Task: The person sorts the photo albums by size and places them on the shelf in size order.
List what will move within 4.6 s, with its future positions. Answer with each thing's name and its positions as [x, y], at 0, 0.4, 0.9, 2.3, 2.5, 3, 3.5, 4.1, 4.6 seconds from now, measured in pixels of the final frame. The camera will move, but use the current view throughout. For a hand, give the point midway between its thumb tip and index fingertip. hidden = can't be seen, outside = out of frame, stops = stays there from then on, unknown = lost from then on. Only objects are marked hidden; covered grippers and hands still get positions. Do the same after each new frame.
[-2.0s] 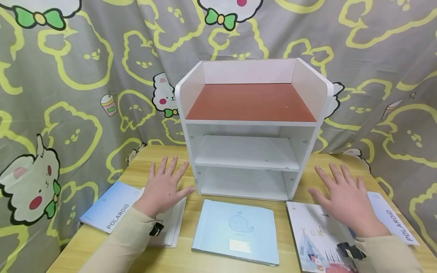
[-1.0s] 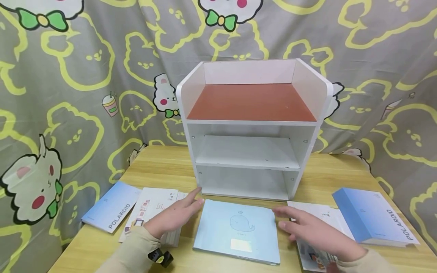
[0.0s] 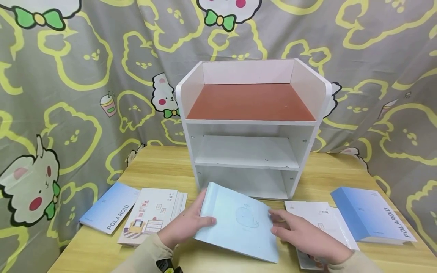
light blue whale album: [239, 221] [242, 205] [257, 164] [253, 114] [253, 114] [252, 107] [251, 105] stops
left hand: [214, 202] [214, 191] [216, 168] [212, 148] [215, 149] [217, 146] [221, 145] [224, 148] [209, 177]
right hand: [270, 219] [273, 205] [297, 171] [309, 139] [308, 139] [296, 140] [284, 141] [279, 146] [254, 200]

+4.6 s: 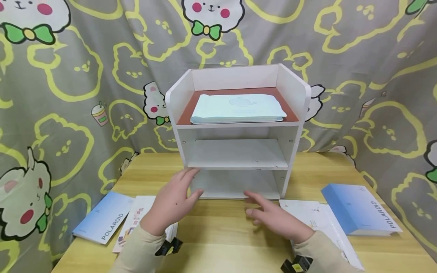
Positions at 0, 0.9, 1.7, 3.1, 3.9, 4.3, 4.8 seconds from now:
white album with armchair picture: [140, 217] [153, 222] [168, 225] [230, 227] [230, 219] [233, 199] [239, 189]
left hand: [201, 180] [148, 214] [163, 218] [218, 209] [223, 210] [220, 199] [229, 206]
right hand: [245, 201] [245, 210] [245, 211] [250, 208] [256, 198] [249, 204] [251, 202]

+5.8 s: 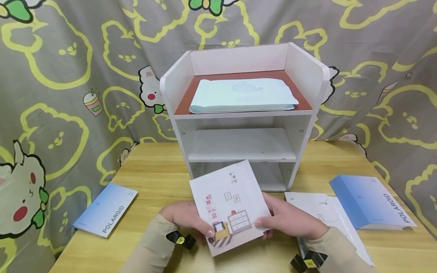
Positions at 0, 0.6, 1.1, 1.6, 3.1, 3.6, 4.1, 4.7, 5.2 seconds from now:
white album with armchair picture: [230, 206] [228, 166] [216, 145] [214, 144] [211, 142] stops
white album with tent picture: [326, 218] [326, 218] [326, 218] [326, 218] [318, 231] [306, 232] [266, 231] [246, 228] [245, 228]
left hand: [219, 230] [212, 183] [189, 161] [199, 167] [209, 175] [214, 183] [219, 192] [218, 197] [227, 208]
right hand: [252, 213] [262, 179] [262, 178] [243, 182] [308, 220] [297, 227] [256, 226] [243, 215] [278, 197]

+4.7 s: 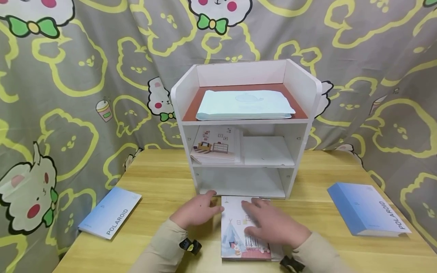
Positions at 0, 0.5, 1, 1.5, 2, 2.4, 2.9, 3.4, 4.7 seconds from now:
white album with tent picture: [247, 228] [246, 229] [248, 227] [245, 208] [261, 162] [265, 154] [264, 155] [263, 153] [263, 146]
left hand: [220, 200] [228, 211] [236, 214] [229, 194] [243, 183] [244, 167] [238, 168] [243, 184] [235, 182]
right hand: [244, 217] [278, 201] [279, 198] [263, 236] [278, 192] [282, 175] [296, 181] [280, 184] [265, 196]

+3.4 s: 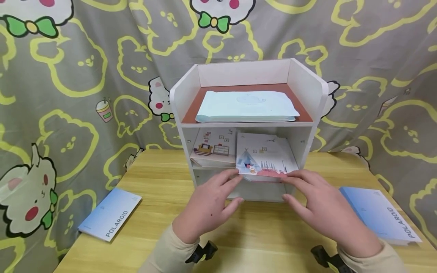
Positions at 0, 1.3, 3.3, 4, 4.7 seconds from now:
blue Polaroid album: [111, 215] [111, 215] [121, 214] [165, 225] [220, 232]
left hand: [244, 188] [236, 186] [127, 202] [168, 211] [218, 218]
right hand: [283, 189] [267, 201] [260, 226] stops

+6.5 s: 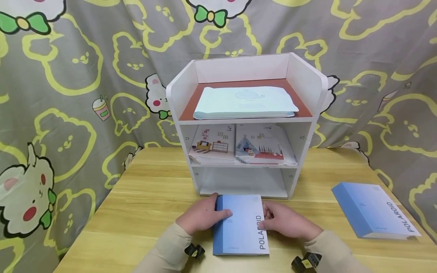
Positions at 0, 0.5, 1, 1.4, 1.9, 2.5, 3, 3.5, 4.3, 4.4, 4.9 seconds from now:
blue Polaroid album: [240, 224] [244, 206] [233, 192] [224, 185] [221, 183] stops
blue Polaroid album: [374, 209] [374, 209] [374, 209] [374, 209] [374, 209] [374, 209] [374, 209] [374, 209] [345, 220] [334, 224] [289, 234]
left hand: [225, 203] [230, 205] [221, 191] [208, 185] [216, 197] [219, 202] [219, 201] [228, 207] [229, 214] [229, 215] [229, 218]
right hand: [260, 223] [264, 210] [252, 200] [241, 191] [234, 192] [238, 192] [258, 210] [342, 182] [335, 204] [325, 208] [279, 220]

